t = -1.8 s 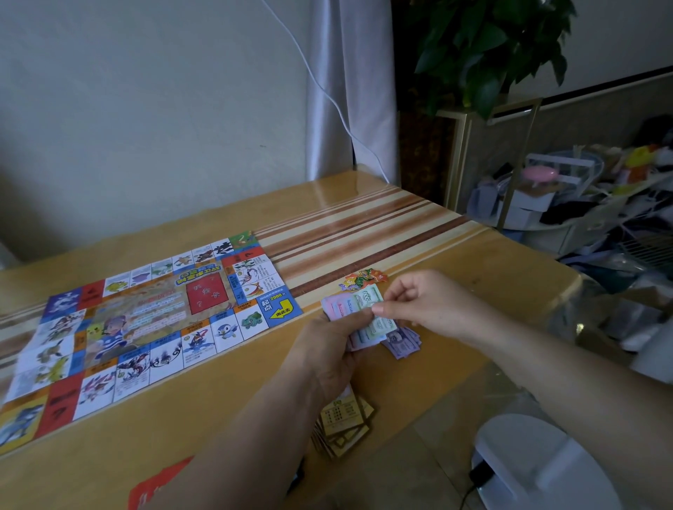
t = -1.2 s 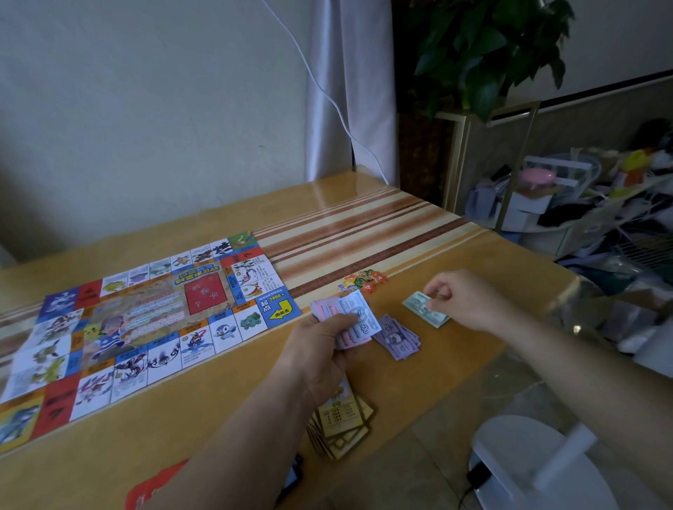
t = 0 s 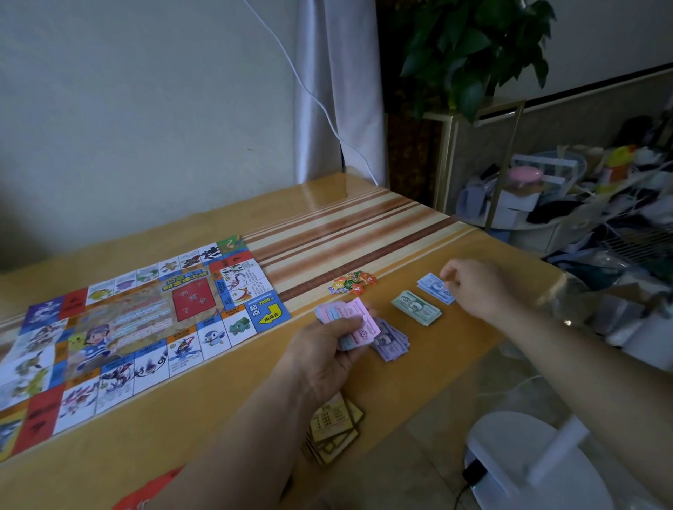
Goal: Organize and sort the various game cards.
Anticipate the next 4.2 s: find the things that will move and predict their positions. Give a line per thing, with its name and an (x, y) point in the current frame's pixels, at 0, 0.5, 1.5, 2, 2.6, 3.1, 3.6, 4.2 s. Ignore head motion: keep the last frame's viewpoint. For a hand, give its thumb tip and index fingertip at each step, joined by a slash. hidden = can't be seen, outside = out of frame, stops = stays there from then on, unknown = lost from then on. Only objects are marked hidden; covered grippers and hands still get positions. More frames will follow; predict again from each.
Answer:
mixed stack of play money: (341, 320) (334, 320) (333, 316) (336, 317) (331, 323) (330, 325) (331, 324) (323, 321)
pink play banknote: (357, 321) (356, 310) (463, 275) stops
bunch of blue play banknotes: hidden hidden (349, 319) (357, 319) (358, 318) (365, 317) (367, 314) (434, 274)
left hand: (364, 320)/(366, 310) (360, 307)/(364, 305) (357, 313)/(358, 304) (364, 312)/(362, 307) (359, 324)/(360, 311) (358, 327)/(363, 314) (356, 327)/(359, 314) (345, 305)/(352, 302)
right hand: (448, 279)/(444, 272) (352, 314)/(362, 302) (476, 263)/(474, 257) (352, 306)/(361, 299) (356, 310)/(355, 308) (358, 312)/(355, 307) (363, 309)/(361, 305) (435, 265)/(433, 259)

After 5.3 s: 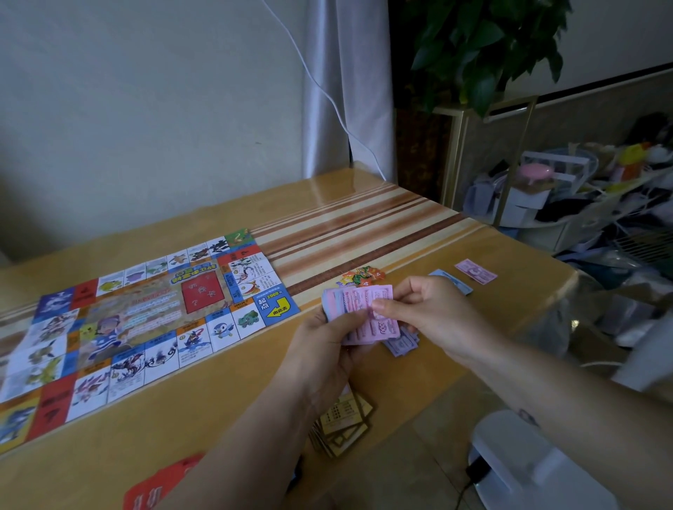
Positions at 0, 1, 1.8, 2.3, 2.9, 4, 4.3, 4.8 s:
mixed stack of play money: (341, 309) (336, 307) (358, 312) (352, 308) (331, 314) (349, 309) (345, 308) (351, 310)
bunch of pink play banknotes: (370, 313) (381, 307) (469, 264) (479, 269) (479, 269) hidden hidden hidden
purple play banknote: hidden hidden (371, 316) (374, 308) (391, 329) (404, 339) stops
pink play banknote: hidden hidden hidden hidden (349, 320) (474, 256) (471, 267) (476, 269)
left hand: (368, 310)/(376, 296) (363, 309)/(367, 300) (370, 300)/(380, 297) (373, 312)/(378, 295) (350, 317)/(353, 298) (376, 309)/(374, 301) (373, 310)/(368, 302) (383, 310)/(384, 303)
right hand: (369, 304)/(379, 304) (378, 296)/(368, 298) (476, 255)/(476, 252) (383, 281)/(393, 288) (380, 322)/(385, 301) (466, 253)/(475, 242) (464, 265)/(482, 248) (372, 296)/(383, 296)

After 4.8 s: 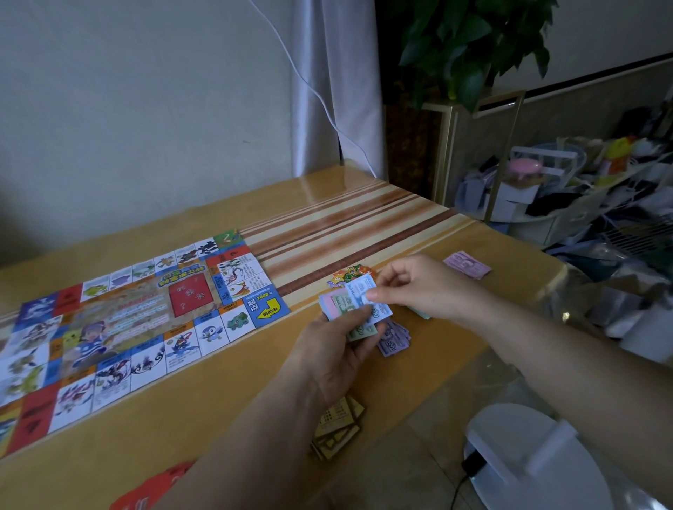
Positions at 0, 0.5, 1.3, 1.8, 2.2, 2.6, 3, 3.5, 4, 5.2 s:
blue play banknote: (368, 297) (434, 278) hidden hidden hidden (439, 281) stops
green play banknote: (352, 314) (365, 314) (408, 277) hidden hidden hidden hidden hidden hidden hidden
bunch of pink play banknotes: hidden hidden (354, 317) (360, 314) (371, 311) (373, 309) (370, 309) (364, 309) (361, 308) (373, 305)
left hand: (374, 309)/(375, 302) (370, 316)/(377, 302) (362, 315)/(372, 306) (374, 315)/(378, 304) (365, 316)/(379, 308) (366, 308)/(376, 301) (369, 309)/(376, 302) (360, 305)/(367, 301) (358, 302)/(366, 296) (358, 308)/(363, 299)
right hand: (362, 295)/(373, 295) (436, 263)/(432, 258) (400, 271)/(399, 265) (362, 291)/(374, 297) (370, 301)/(379, 306) (368, 297)/(363, 302) (369, 296)/(363, 307) (368, 294)/(361, 308) (367, 294)/(355, 299) (372, 295)/(361, 300)

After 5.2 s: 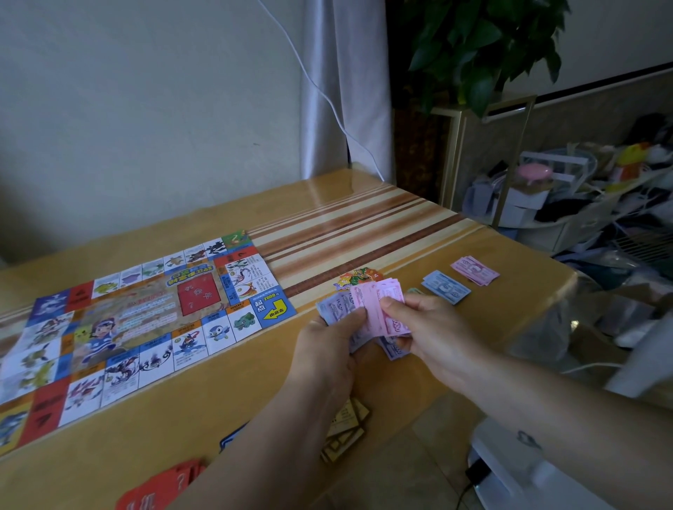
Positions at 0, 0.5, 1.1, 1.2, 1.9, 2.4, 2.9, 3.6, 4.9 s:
mixed stack of play money: (339, 312) (342, 307) (358, 308) (359, 309) (346, 320) (314, 324) (335, 327) (341, 324) (337, 319)
bunch of pink play banknotes: (381, 307) (450, 250) (470, 265) stops
purple play banknotes: hidden (354, 307) (368, 305) (370, 306) (374, 308) (385, 325) (396, 346) stops
bunch of blue play banknotes: hidden hidden hidden hidden hidden (319, 323) (342, 326) (367, 322) (371, 319)
left hand: (365, 310)/(369, 301) (361, 296)/(363, 296) (366, 306)/(375, 295) (366, 313)/(377, 300) (372, 315)/(376, 308) (329, 315)/(331, 309) (343, 328)/(354, 312) (358, 327)/(373, 314) (359, 316)/(369, 308)
right hand: (378, 298)/(367, 303) (447, 244)/(438, 250) (476, 258)/(485, 241) (462, 243)/(468, 232) (364, 301)/(365, 306) (379, 318)/(386, 310) (374, 304)/(380, 287) (370, 315)/(364, 312) (373, 311)/(367, 307)

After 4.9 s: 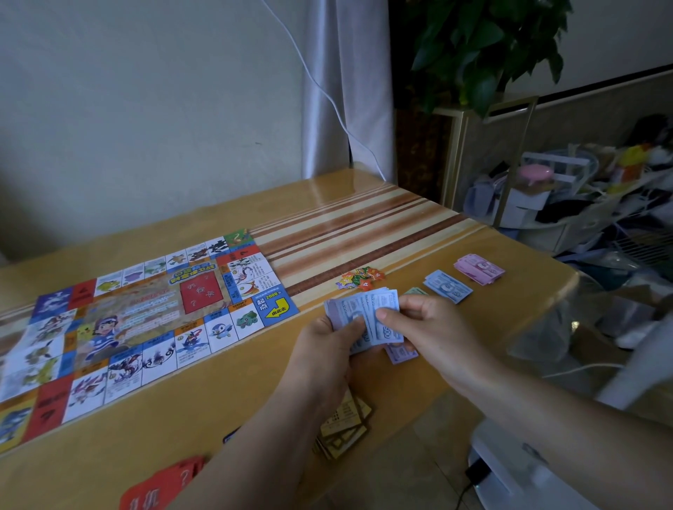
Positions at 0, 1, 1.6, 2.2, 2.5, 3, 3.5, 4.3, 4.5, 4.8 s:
mixed stack of play money: (341, 318) (341, 317) (352, 322) (356, 321) (356, 324) (353, 326) (349, 327) (333, 319) stops
bunch of blue play banknotes: (375, 318) (382, 307) (445, 274) hidden hidden hidden (447, 284) stops
green play banknote: hidden (347, 311) (362, 314) (377, 313) (404, 284) (419, 306) stops
bunch of purple play banknotes: hidden hidden hidden hidden (362, 324) (366, 323) (375, 314) (366, 316) (371, 314) (371, 313)
left hand: (362, 315)/(373, 307) (373, 313)/(374, 309) (359, 305)/(371, 304) (375, 321)/(385, 310) (370, 312)/(382, 305) (367, 329)/(379, 316) (362, 327)/(379, 315) (365, 312)/(371, 305) (354, 310)/(371, 305) (360, 307)/(370, 303)
right hand: (376, 310)/(370, 306) (379, 301)/(370, 301) (448, 262)/(451, 261) (378, 291)/(386, 294) (396, 278)/(399, 274) (394, 285)/(402, 279) (373, 312)/(378, 314) (368, 306)/(361, 300) (373, 304)/(364, 300) (375, 305)/(366, 300)

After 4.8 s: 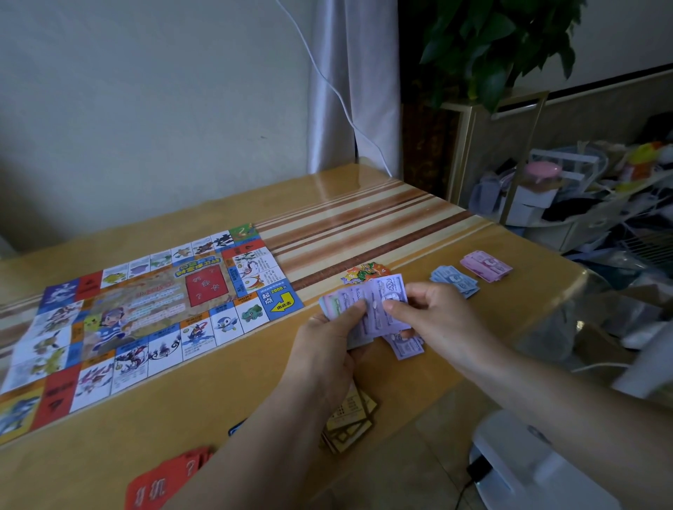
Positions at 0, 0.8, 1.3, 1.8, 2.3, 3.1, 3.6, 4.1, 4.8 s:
mixed stack of play money: (338, 312) (336, 317) (326, 325) (356, 323) (356, 315) (363, 311) (352, 310) (361, 312) (356, 308)
bunch of purple play banknotes: (377, 307) (390, 292) (393, 333) (407, 341) stops
green play banknote: hidden (344, 319) (332, 326) (377, 316) (423, 271) (428, 289) (431, 302) stops
blue play banknote: hidden hidden hidden hidden (369, 316) (399, 298) (457, 271) (456, 276) (455, 284)
pink play banknote: hidden hidden hidden hidden hidden (369, 312) (360, 311) (376, 314) (454, 252)
left hand: (366, 302)/(376, 297) (357, 298)/(366, 296) (335, 319)/(351, 307) (381, 319)/(393, 312) (369, 315)/(377, 296) (385, 307)/(390, 296) (369, 310)/(376, 291) (384, 312)/(392, 297) (365, 306)/(380, 291)
right hand: (381, 300)/(372, 295) (393, 289)/(384, 278) (381, 327)/(380, 288) (370, 315)/(386, 311) (422, 270)/(421, 265) (391, 294)/(399, 296) (455, 260)/(458, 250) (398, 265)/(401, 267) (455, 245)/(451, 237)

